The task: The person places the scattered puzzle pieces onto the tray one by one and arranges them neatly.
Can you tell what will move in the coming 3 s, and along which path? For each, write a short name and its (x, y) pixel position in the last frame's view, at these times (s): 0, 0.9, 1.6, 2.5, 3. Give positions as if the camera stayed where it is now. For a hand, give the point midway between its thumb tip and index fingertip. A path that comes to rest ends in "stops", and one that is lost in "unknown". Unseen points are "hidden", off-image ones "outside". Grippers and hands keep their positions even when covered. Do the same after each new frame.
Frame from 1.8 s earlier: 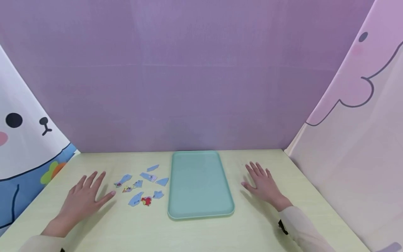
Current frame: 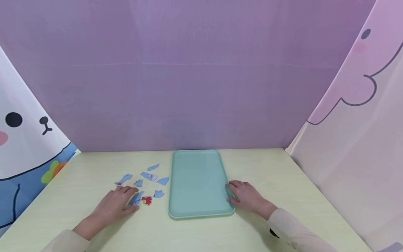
long blue puzzle piece: (137, 199) (137, 198) (137, 197) (144, 188) (155, 184)
left hand: (136, 199) (137, 197) (137, 199) (146, 189) (156, 186)

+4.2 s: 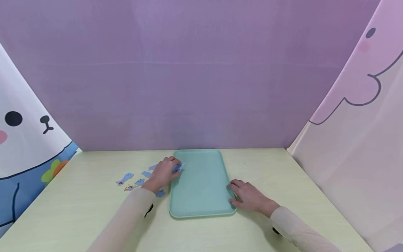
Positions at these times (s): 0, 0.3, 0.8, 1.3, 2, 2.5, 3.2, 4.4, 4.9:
long blue puzzle piece: (179, 168) (180, 164) (183, 163) stops
left hand: (179, 169) (181, 165) (183, 163) (184, 162) (185, 162) (185, 161) (177, 168) (166, 181) (166, 182)

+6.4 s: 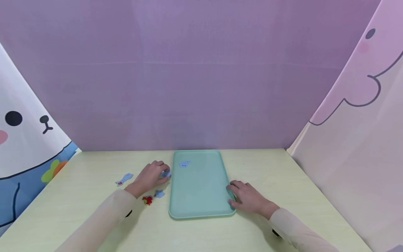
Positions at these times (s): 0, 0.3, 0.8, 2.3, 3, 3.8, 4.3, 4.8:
triangular blue puzzle piece: (166, 174) (171, 171) (180, 171) (200, 163) (202, 159) (206, 162) stops
left hand: (168, 175) (173, 173) (182, 173) (201, 164) (205, 161) (207, 163) (208, 161) (209, 159)

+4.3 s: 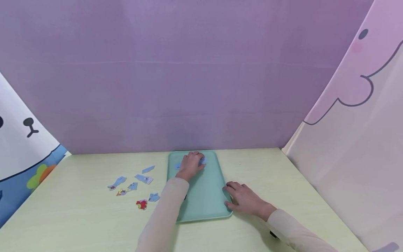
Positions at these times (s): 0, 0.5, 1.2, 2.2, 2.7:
left hand: (203, 162) (205, 160) (203, 160) (189, 168) (178, 175)

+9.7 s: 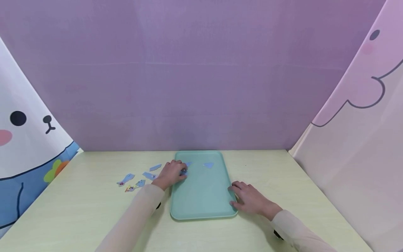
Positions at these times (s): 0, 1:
left hand: (185, 174) (175, 180)

